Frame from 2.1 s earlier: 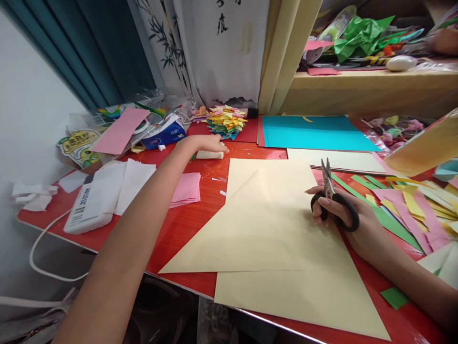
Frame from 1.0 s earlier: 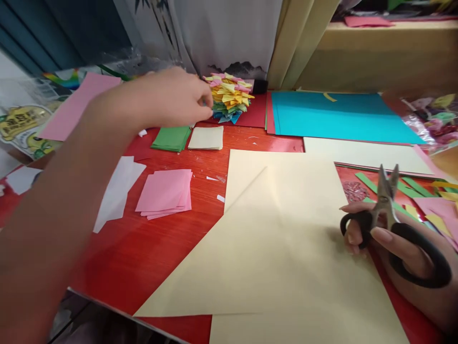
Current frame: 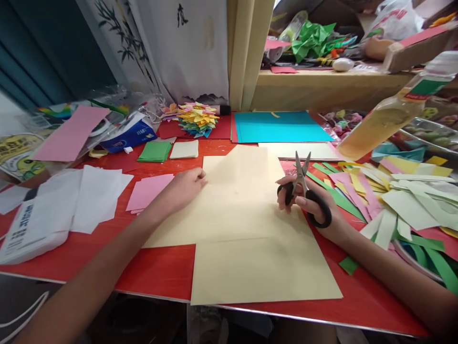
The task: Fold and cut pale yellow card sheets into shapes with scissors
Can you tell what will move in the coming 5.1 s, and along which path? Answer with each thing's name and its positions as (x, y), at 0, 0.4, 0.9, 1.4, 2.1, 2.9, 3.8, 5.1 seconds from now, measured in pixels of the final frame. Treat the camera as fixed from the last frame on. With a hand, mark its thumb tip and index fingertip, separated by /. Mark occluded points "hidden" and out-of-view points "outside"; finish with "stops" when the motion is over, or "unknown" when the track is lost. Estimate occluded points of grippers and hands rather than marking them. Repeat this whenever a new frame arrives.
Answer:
black-handled scissors: (301, 186) (284, 217) (279, 223) (280, 222) (283, 222) (282, 223) (283, 223) (277, 221)
creased pale yellow card sheet with slanted edge: (229, 199) (228, 146) (220, 108) (237, 109) (237, 104) (239, 105) (240, 106) (235, 106)
left hand: (209, 179)/(206, 186) (187, 148)/(190, 155) (166, 134)/(172, 144) (176, 143)/(180, 150) (171, 141)/(177, 148) stops
right hand: (291, 196)/(280, 184) (277, 226)/(264, 214) (270, 234)/(258, 224) (272, 236)/(258, 223) (276, 237)/(258, 223) (275, 237)/(258, 223) (275, 237)/(258, 224) (269, 233)/(260, 225)

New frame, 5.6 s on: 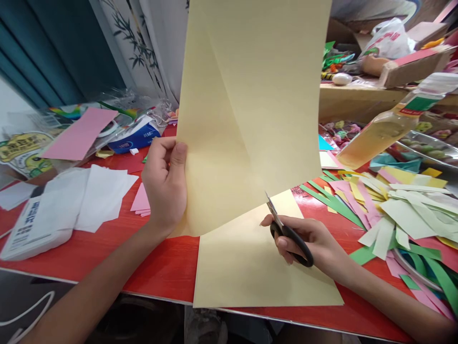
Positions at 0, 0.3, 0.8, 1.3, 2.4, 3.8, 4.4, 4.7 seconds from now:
black-handled scissors: (280, 225) (284, 228) (286, 227) (286, 225) (290, 226) (289, 225) (292, 225) (287, 226)
creased pale yellow card sheet with slanted edge: (245, 115) (248, 119) (260, 133) (259, 132) (266, 144) (264, 146) (264, 148) (246, 148)
left hand: (183, 143)/(187, 150) (185, 144)/(189, 151) (196, 151)/(198, 157) (196, 152)/(199, 157) (207, 159)/(209, 162) (208, 159)/(210, 163) (210, 158)/(213, 162) (198, 151)/(202, 156)
right hand: (274, 238)/(264, 229) (276, 239)/(262, 228) (279, 238)/(265, 232) (279, 237)/(267, 230) (280, 236)/(293, 249) (279, 234)/(295, 246) (283, 235)/(292, 252) (285, 233)/(266, 229)

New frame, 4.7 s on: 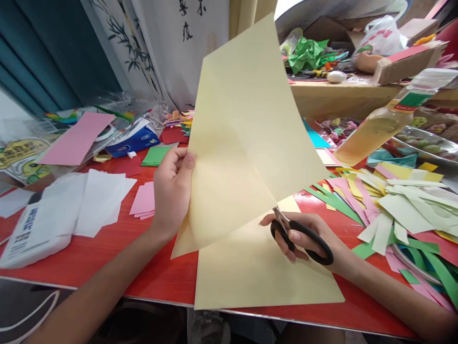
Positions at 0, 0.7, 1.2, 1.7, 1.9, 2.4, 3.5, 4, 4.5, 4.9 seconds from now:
black-handled scissors: (287, 225) (292, 218) (288, 217) (290, 214) stops
creased pale yellow card sheet with slanted edge: (243, 148) (254, 158) (259, 173) (262, 175) (263, 175) (263, 174) (261, 176) (264, 183) (265, 188) (264, 188)
left hand: (196, 153)/(200, 158) (205, 155)/(207, 160) (216, 165)/(219, 170) (220, 169)/(223, 172) (220, 169)/(223, 171) (220, 170)/(222, 173) (219, 168)/(222, 172) (222, 171)/(225, 176) (227, 174)/(229, 179) (227, 174)/(229, 182)
right hand: (285, 232)/(266, 229) (290, 226)/(274, 224) (280, 223)/(284, 240) (282, 222)/(286, 233) (281, 225)/(288, 235) (279, 225)/(288, 234) (276, 228)/(288, 235) (278, 230)/(287, 235) (279, 225)/(291, 234) (280, 223)/(289, 231)

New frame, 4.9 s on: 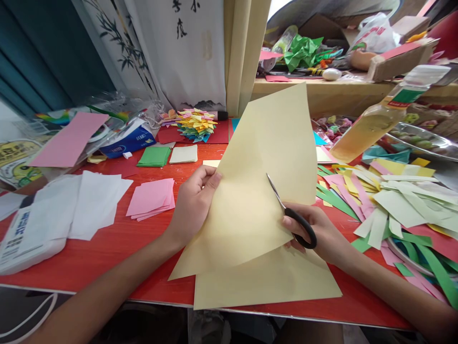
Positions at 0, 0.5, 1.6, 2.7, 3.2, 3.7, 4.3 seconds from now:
black-handled scissors: (286, 210) (284, 211) (287, 208) (291, 206) (279, 222) stops
creased pale yellow card sheet with slanted edge: (260, 186) (259, 188) (255, 200) (257, 215) (251, 231) stops
left hand: (224, 173)/(225, 181) (223, 174)/(224, 181) (230, 180)/(230, 189) (241, 193)/(239, 202) (246, 195)/(244, 198) stops
right hand: (277, 221)/(286, 229) (275, 223)/(284, 229) (279, 218)/(289, 228) (280, 216)/(295, 228) (268, 238)/(268, 238) (267, 237)/(282, 242) (269, 236)/(279, 245)

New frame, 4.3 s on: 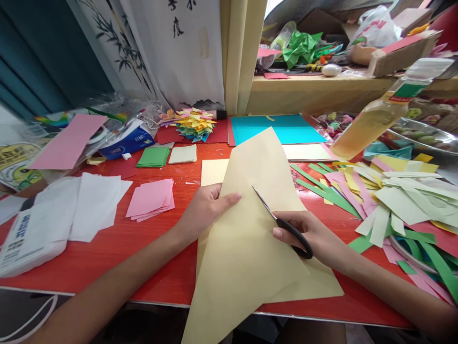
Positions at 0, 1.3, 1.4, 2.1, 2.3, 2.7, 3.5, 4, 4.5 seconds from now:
creased pale yellow card sheet with slanted edge: (250, 231) (251, 238) (251, 238) (254, 245) (254, 246) (254, 246) (256, 255) (255, 259) (254, 261)
left hand: (246, 196)/(243, 199) (251, 199)/(249, 205) (250, 199)/(249, 205) (254, 208)/(252, 214) (254, 207)/(251, 214) (255, 209)/(253, 215) (259, 216)/(259, 222) (260, 218)/(260, 225) (262, 221)/(259, 228)
right hand: (269, 235)/(279, 244) (267, 232)/(274, 240) (267, 232)/(273, 240) (264, 232)/(276, 237) (265, 232)/(276, 238) (265, 231)/(276, 237) (264, 231)/(285, 237) (265, 230)/(280, 236) (265, 228)/(276, 234)

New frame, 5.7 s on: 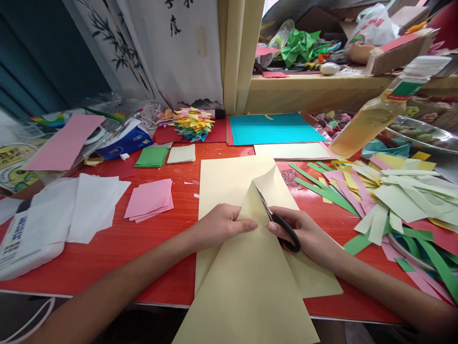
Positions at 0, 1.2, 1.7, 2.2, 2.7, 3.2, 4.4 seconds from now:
left hand: (262, 223)/(255, 232) (259, 220)/(263, 226) (251, 197)/(257, 213) (255, 200)/(266, 216) (259, 204)/(270, 222) (262, 207)/(270, 226) (263, 207)/(272, 229)
right hand: (264, 225)/(274, 232) (270, 223)/(277, 235) (268, 223)/(271, 236) (268, 222)/(275, 237) (268, 221)/(274, 230) (269, 222)/(275, 227) (267, 221)/(266, 228)

